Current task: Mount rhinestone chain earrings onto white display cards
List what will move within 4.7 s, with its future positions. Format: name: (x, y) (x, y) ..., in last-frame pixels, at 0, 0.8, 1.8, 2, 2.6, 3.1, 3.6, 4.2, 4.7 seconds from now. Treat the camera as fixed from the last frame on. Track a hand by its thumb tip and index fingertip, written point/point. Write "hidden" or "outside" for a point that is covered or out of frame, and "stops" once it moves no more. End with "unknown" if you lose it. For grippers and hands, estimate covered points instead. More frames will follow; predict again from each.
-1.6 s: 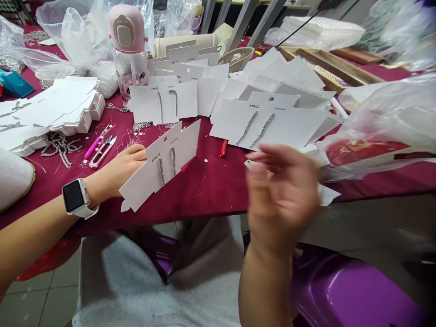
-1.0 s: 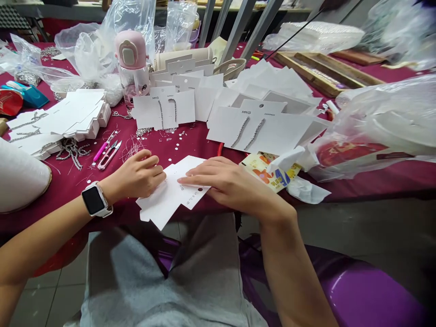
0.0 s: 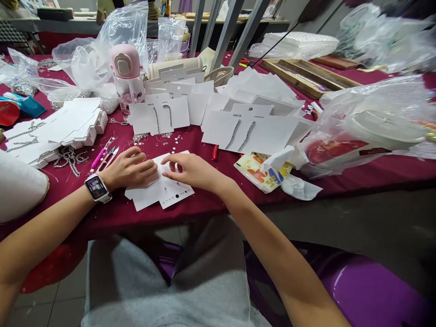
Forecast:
white display card with rhinestone earrings: (162, 181) (163, 158) (163, 180) stops
left hand: (155, 170)/(154, 168) (144, 153)/(151, 138) (156, 167)/(153, 171) (157, 168)/(153, 170) (157, 166)/(154, 168) stops
right hand: (163, 175)/(161, 168) (161, 150)/(161, 153) (153, 163)/(154, 162) (156, 158)/(162, 160) (157, 161)/(155, 165) (154, 164)/(155, 162) (156, 164)/(154, 165) stops

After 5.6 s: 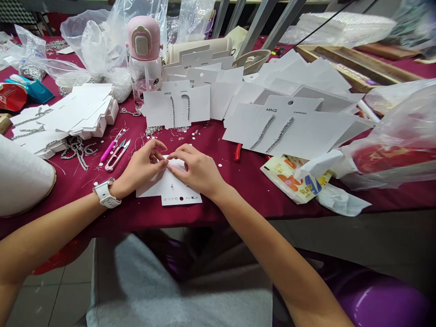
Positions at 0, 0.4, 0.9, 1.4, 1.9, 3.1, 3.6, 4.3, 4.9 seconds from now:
right hand: (170, 165)/(168, 160) (170, 165)/(167, 158) (170, 164)/(166, 156) (170, 164)/(166, 160) (171, 164)/(167, 165) (167, 163)/(167, 164) (169, 161)/(167, 165) (180, 167)/(185, 170) (175, 157)/(173, 162)

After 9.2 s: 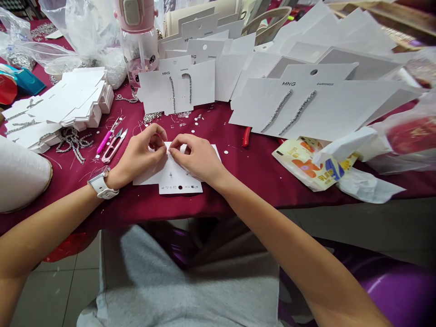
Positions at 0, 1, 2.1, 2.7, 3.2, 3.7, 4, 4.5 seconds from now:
left hand: (163, 150)/(166, 142) (159, 152)/(165, 152) (163, 150)/(158, 153) (164, 154)/(160, 154) (167, 158)/(166, 157) (165, 155)/(165, 156) stops
right hand: (173, 150)/(171, 154) (183, 154)/(187, 155) (175, 153)/(172, 156) (175, 150)/(175, 153) (174, 161)/(175, 157) (177, 160)/(176, 161) (179, 158)/(175, 158) (183, 161)/(176, 160)

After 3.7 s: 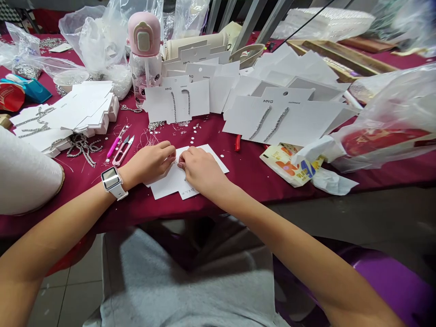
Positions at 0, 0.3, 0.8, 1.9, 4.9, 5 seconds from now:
right hand: (183, 163)/(181, 165) (184, 161)/(180, 162) (188, 164)/(181, 164) (193, 156)/(191, 162) (145, 137)/(138, 139) (147, 136)/(140, 140)

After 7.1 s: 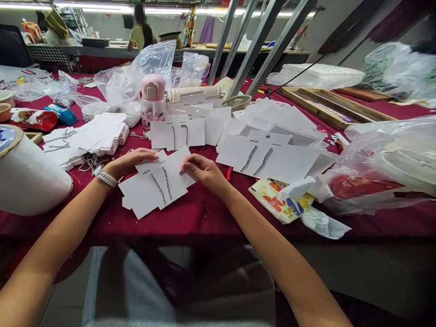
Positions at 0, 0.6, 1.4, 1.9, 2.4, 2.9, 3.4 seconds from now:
right hand: (184, 163)/(184, 167) (184, 170)/(184, 172) (188, 177)/(192, 180) stops

